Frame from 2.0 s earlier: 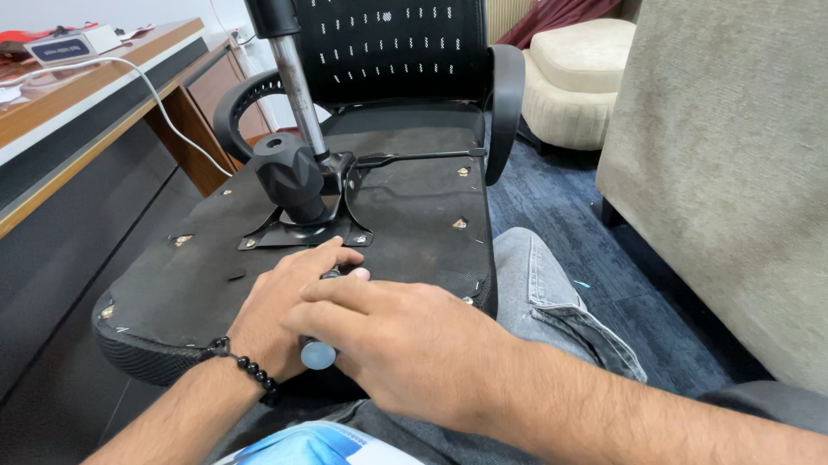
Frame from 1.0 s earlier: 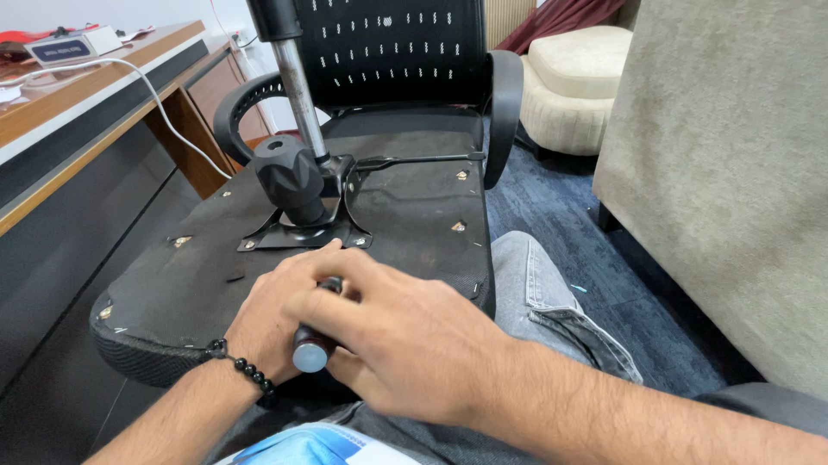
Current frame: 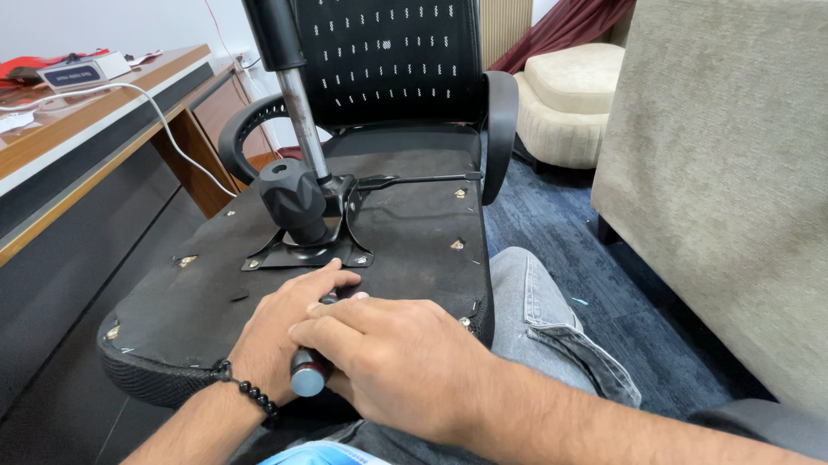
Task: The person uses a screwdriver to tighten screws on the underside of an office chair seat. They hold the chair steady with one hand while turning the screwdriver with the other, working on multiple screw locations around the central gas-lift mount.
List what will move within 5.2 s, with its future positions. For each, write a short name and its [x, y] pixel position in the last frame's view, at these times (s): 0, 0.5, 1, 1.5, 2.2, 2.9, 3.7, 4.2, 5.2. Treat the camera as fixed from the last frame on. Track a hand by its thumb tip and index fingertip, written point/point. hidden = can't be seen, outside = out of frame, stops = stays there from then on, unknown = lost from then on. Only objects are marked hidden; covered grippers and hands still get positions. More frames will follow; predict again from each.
black and red screwdriver: [313, 351] [324, 348] [320, 349] [322, 353] [326, 354] [331, 359] [333, 361] [332, 363] [328, 348]
left hand: [355, 331]/[363, 273] [348, 340]/[366, 275] [355, 345]/[361, 271] [349, 344]/[360, 289] [353, 346]/[355, 273] [344, 346]/[359, 296] [343, 337]/[356, 288] [356, 338]/[359, 294] [345, 324]/[328, 252]
right hand: [327, 386]/[303, 337] [344, 391]/[296, 345] [326, 380]/[312, 327] [335, 382]/[315, 325] [337, 390]/[339, 326] [354, 390]/[308, 349] [349, 383]/[308, 346] [345, 391]/[297, 362] [330, 378]/[335, 332]

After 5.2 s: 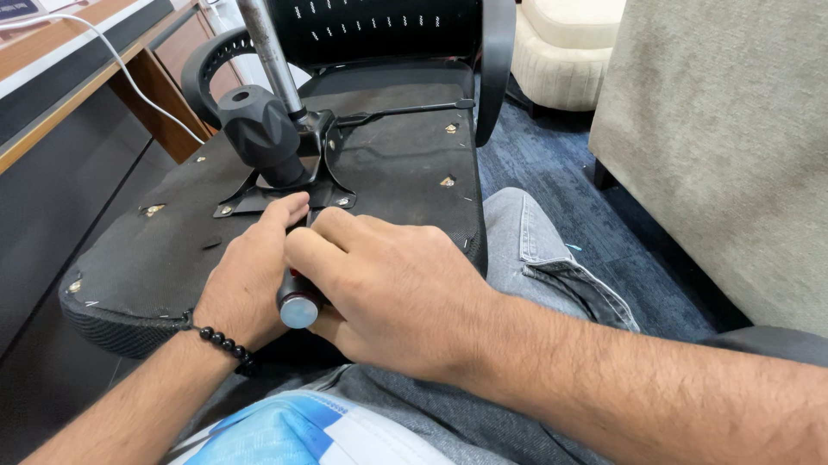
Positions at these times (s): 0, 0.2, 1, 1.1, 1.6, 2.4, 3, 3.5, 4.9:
black and red screwdriver: [299, 283] [302, 288] [336, 252] [331, 257] [336, 245] [313, 249] [306, 270] [315, 275] [285, 275]
left hand: [324, 265]/[302, 189] [331, 272]/[322, 212] [340, 245]/[329, 214] [343, 247]/[325, 213] [329, 254]/[312, 213] [344, 245]/[318, 217] [335, 266]/[322, 215] [328, 243]/[310, 220] [350, 240]/[313, 225]
right hand: [304, 315]/[305, 264] [311, 323]/[300, 263] [336, 276]/[338, 236] [337, 279]/[336, 246] [318, 256]/[385, 271] [289, 252]/[324, 323] [284, 321]/[275, 272] [282, 316]/[302, 299] [278, 337]/[289, 278]

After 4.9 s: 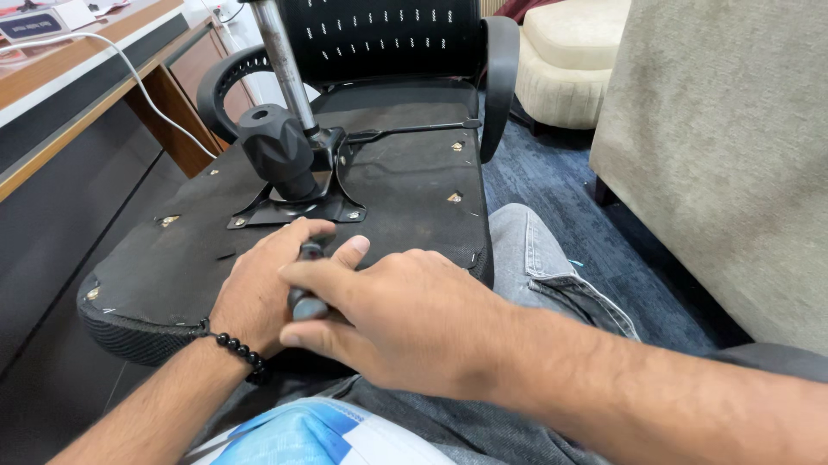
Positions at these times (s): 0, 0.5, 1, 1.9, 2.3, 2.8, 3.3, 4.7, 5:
black and red screwdriver: [308, 284] [311, 288] [325, 279] [322, 291] [302, 296] [302, 296] [310, 296] [308, 289] [326, 281]
left hand: [366, 252]/[329, 237] [350, 292]/[337, 227] [351, 280]/[342, 229] [348, 295]/[341, 230] [354, 250]/[342, 246] [354, 279]/[348, 240] [353, 297]/[360, 227] [345, 290]/[342, 233] [344, 280]/[333, 257]
right hand: [300, 345]/[310, 288] [335, 332]/[269, 270] [312, 312]/[329, 260] [334, 346]/[313, 282] [291, 355]/[289, 279] [278, 357]/[303, 290] [311, 341]/[308, 286] [308, 324]/[286, 269] [297, 319]/[332, 262]

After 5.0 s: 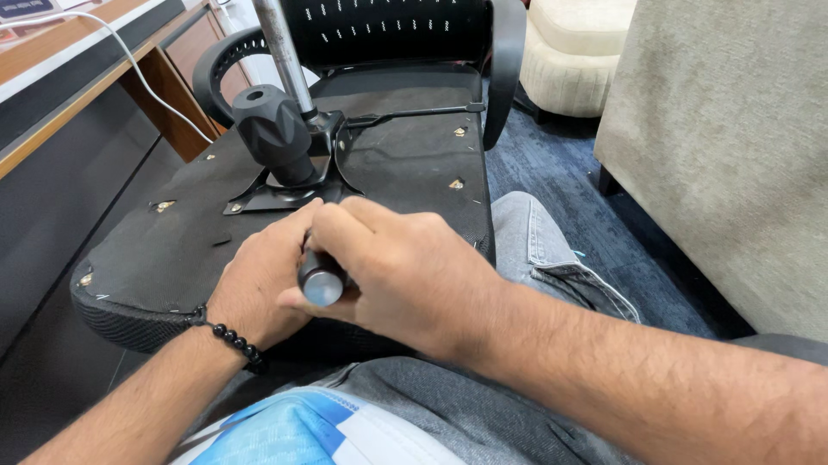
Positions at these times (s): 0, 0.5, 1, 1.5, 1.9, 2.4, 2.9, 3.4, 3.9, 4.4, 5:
black and red screwdriver: [320, 267] [304, 286] [292, 283] [309, 289] [296, 288] [306, 287] [291, 284] [307, 291] [296, 292] [298, 293] [290, 276]
left hand: [341, 267]/[329, 244] [348, 269]/[334, 220] [359, 226]/[341, 229] [320, 291]/[323, 193] [341, 268]/[309, 202] [343, 282]/[338, 223] [345, 271]/[340, 222] [341, 291]/[339, 222] [344, 278]/[343, 223] [339, 295]/[341, 219] [349, 238]/[346, 230]
right hand: [290, 306]/[326, 248] [324, 317]/[280, 277] [300, 312]/[275, 264] [318, 340]/[273, 281] [280, 342]/[280, 265] [281, 332]/[300, 275] [297, 318]/[284, 267] [334, 330]/[267, 287] [299, 349]/[278, 274] [291, 351]/[273, 276] [276, 339]/[284, 267]

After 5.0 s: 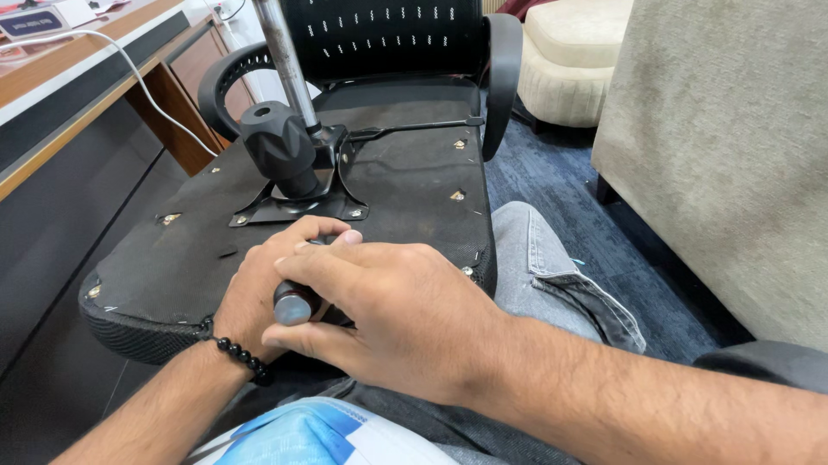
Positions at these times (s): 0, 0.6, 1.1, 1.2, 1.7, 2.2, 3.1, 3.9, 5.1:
black and red screwdriver: [298, 288] [290, 304] [297, 303] [292, 310] [294, 306] [301, 307] [314, 309] [310, 311] [306, 309]
left hand: [354, 250]/[350, 241] [343, 303]/[344, 248] [345, 276]/[344, 251] [346, 283]/[349, 246] [362, 293]/[361, 248] [350, 276]/[354, 243] [367, 295]/[352, 251] [349, 289]/[339, 269] [350, 284]/[345, 251]
right hand: [284, 350]/[292, 279] [307, 342]/[270, 294] [313, 345]/[307, 282] [311, 350]/[267, 289] [319, 336]/[277, 274] [308, 335]/[299, 283] [334, 335]/[276, 282] [311, 338]/[294, 281] [338, 349]/[280, 289]

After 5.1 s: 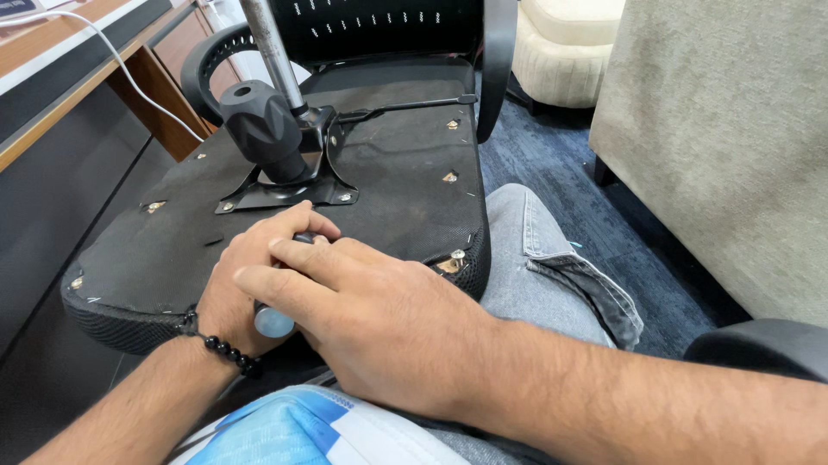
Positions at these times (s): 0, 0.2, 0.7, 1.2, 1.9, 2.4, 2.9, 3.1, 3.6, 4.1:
black and red screwdriver: [282, 297] [280, 297] [310, 226] [352, 209] [352, 228] [343, 231] [340, 232] [350, 239] [346, 238] [355, 236]
left hand: [335, 272]/[330, 237] [334, 273]/[330, 224] [335, 236]/[336, 235] [340, 235]/[313, 191] [354, 247]/[318, 201] [353, 249]/[321, 203] [355, 249]/[325, 211] [351, 245]/[332, 217] [355, 251]/[329, 214] [359, 250]/[335, 208]
right hand: [317, 339]/[252, 276] [281, 327]/[266, 273] [307, 269]/[293, 204] [336, 240]/[371, 194] [340, 237]/[400, 281] [356, 225]/[389, 281] [358, 230]/[395, 269] [344, 265]/[368, 240] [339, 266]/[379, 240] [341, 259]/[382, 233]

